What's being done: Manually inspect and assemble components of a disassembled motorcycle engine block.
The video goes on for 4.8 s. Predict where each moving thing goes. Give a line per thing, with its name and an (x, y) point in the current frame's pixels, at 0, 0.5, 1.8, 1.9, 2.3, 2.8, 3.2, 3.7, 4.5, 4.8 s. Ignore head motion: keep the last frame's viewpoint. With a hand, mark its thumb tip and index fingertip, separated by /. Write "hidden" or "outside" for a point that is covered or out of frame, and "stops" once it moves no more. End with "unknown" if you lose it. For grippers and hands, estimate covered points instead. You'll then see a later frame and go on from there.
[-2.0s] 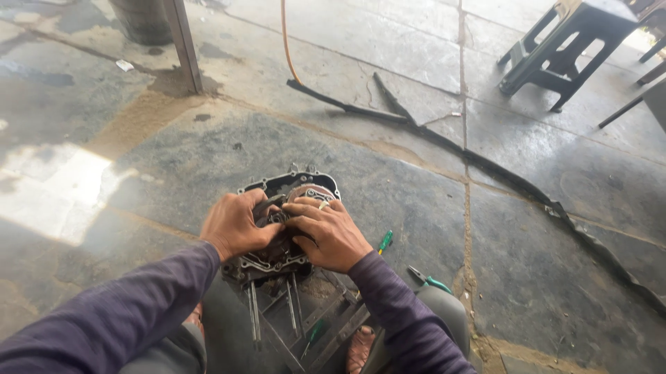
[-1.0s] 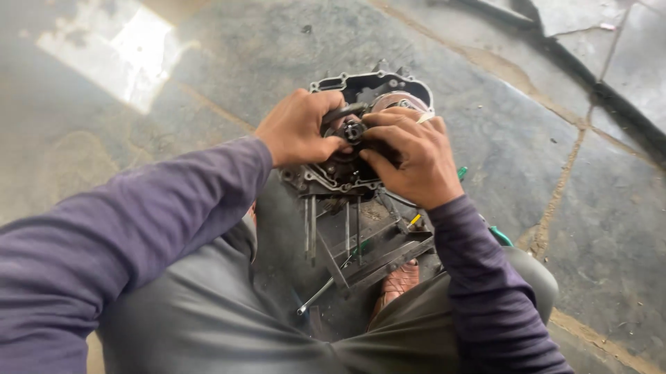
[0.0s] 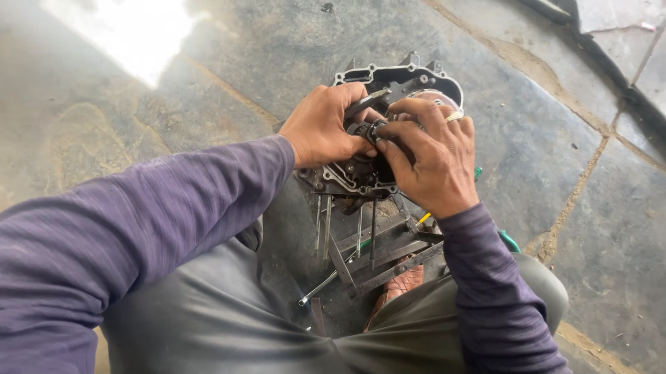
slotted steel lock nut: (379, 131) (379, 132) (380, 131) (377, 131) (385, 133) (385, 133) (382, 131) (381, 131) (393, 126) (401, 125)
left hand: (371, 153)/(354, 123) (374, 154)/(356, 126) (374, 152)/(360, 123) (373, 152)/(360, 124) (378, 156)/(371, 123) (378, 150)/(367, 125) (369, 142)/(351, 125) (379, 150)/(361, 123) (383, 144)/(362, 125) (389, 144)/(380, 121)
right hand: (383, 146)/(385, 132) (379, 151)/(385, 135) (390, 146)/(388, 132) (388, 146)/(388, 131) (399, 162)/(437, 97) (485, 182)/(542, 145) (384, 149)/(393, 121) (381, 148)/(388, 127) (403, 151)/(406, 132) (398, 141)/(400, 130)

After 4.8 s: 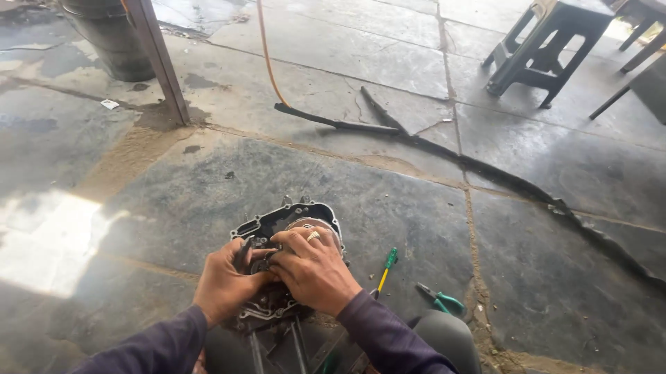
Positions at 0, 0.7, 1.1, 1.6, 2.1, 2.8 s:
steel chisel: (241, 255) (248, 254) (242, 260) (240, 274) hidden hidden
slotted steel lock nut: (274, 258) (276, 259) (271, 259) (262, 268) (263, 263) (267, 264)
left hand: (278, 273)/(264, 257) (281, 274)/(273, 256) (277, 268)/(273, 252) (261, 280)/(252, 275) (265, 279)/(249, 276) (247, 280)/(239, 278)
right hand: (275, 271)/(275, 262) (280, 268)/(280, 260) (277, 273)/(276, 262) (276, 283)/(268, 268) (267, 277)/(267, 264) (263, 278)/(271, 257)

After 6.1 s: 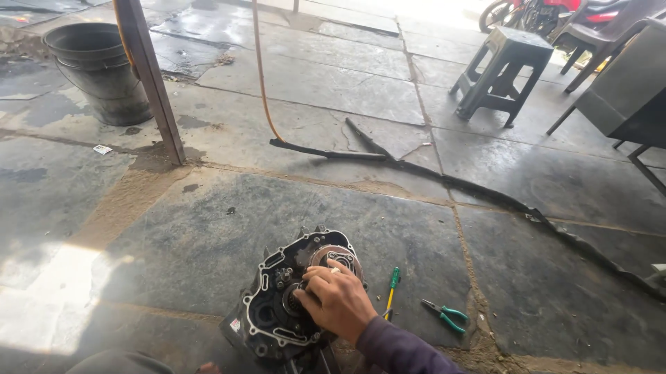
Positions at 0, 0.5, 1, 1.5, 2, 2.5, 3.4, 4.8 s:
steel chisel: hidden hidden (255, 289) (259, 292) (273, 277) (293, 283) (283, 270) (250, 293)
right hand: (297, 295)/(310, 294) (298, 296)/(304, 287) (300, 292)/(305, 280) (334, 316)/(369, 308) unknown

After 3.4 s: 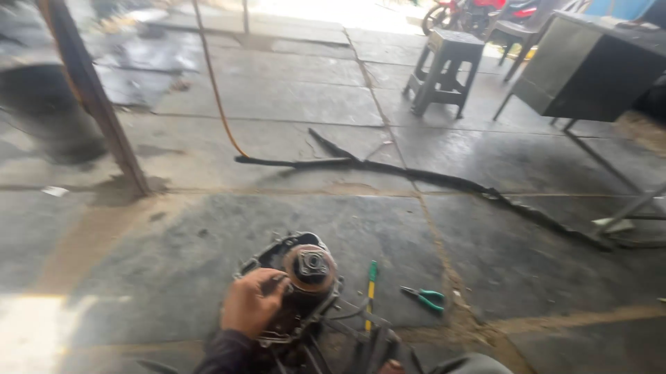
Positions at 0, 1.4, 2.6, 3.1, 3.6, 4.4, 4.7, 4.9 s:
steel chisel: (270, 286) (240, 313) (234, 298) (238, 306) (258, 336) (291, 323) (301, 320) (305, 302)
left hand: (289, 284)/(284, 275) (229, 277)/(251, 275) (180, 286)/(229, 270) (187, 278)/(238, 269) (211, 295)/(248, 295) (268, 302)/(296, 290) (275, 307)/(302, 289) (302, 315)/(312, 294)

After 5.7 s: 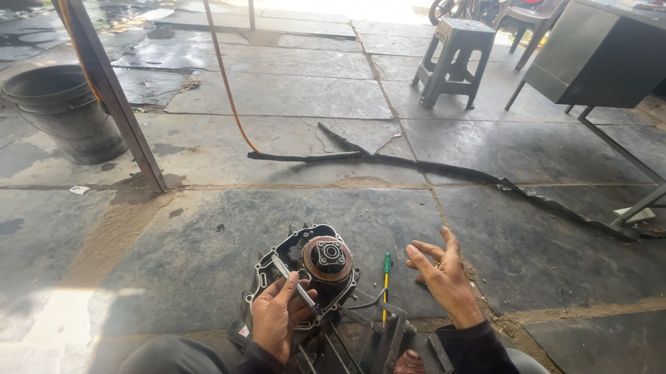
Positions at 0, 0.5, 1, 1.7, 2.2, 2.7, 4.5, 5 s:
steel chisel: (295, 283) (285, 278) (262, 281) (273, 276) (248, 275) (214, 325) (247, 292) (264, 290)
left hand: (291, 276)/(298, 276) (288, 272)/(294, 278) (265, 278)/(268, 282) (270, 266)/(278, 270) (240, 272)/(253, 274) (231, 291)/(239, 293) (251, 289)/(252, 290) (265, 292)/(272, 283)
right hand: (413, 249)/(446, 229) (442, 263)/(441, 260) (391, 331)/(382, 294) (469, 353)/(480, 314) outside/(555, 372) outside unknown

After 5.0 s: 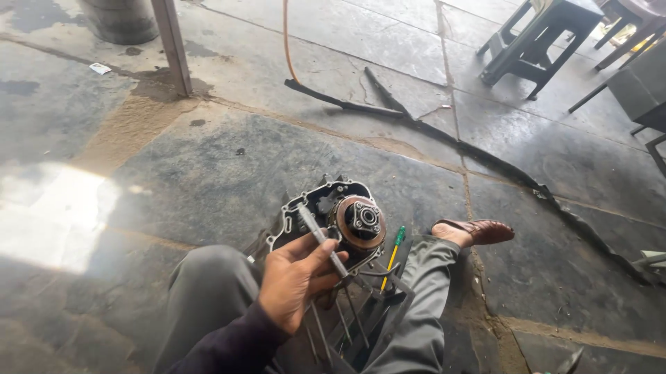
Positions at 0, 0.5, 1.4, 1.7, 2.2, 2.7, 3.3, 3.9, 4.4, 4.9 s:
steel chisel: (324, 241) (362, 280) (348, 273) (345, 275) (340, 263) (351, 273) (350, 271) (344, 266) (350, 273) (350, 271)
large green-handled pliers: hidden outside outside (372, 332) (384, 355) (385, 361) (382, 365) (365, 323) (382, 345) (369, 326)
left hand: (327, 243)/(332, 235) (366, 279)/(372, 282) (353, 273)/(362, 271) (352, 275)/(360, 272) (341, 260)/(351, 263) (355, 270)/(363, 272) (351, 268)/(361, 269) (346, 264)/(357, 266) (355, 272)/(363, 273) (353, 270)/(361, 273)

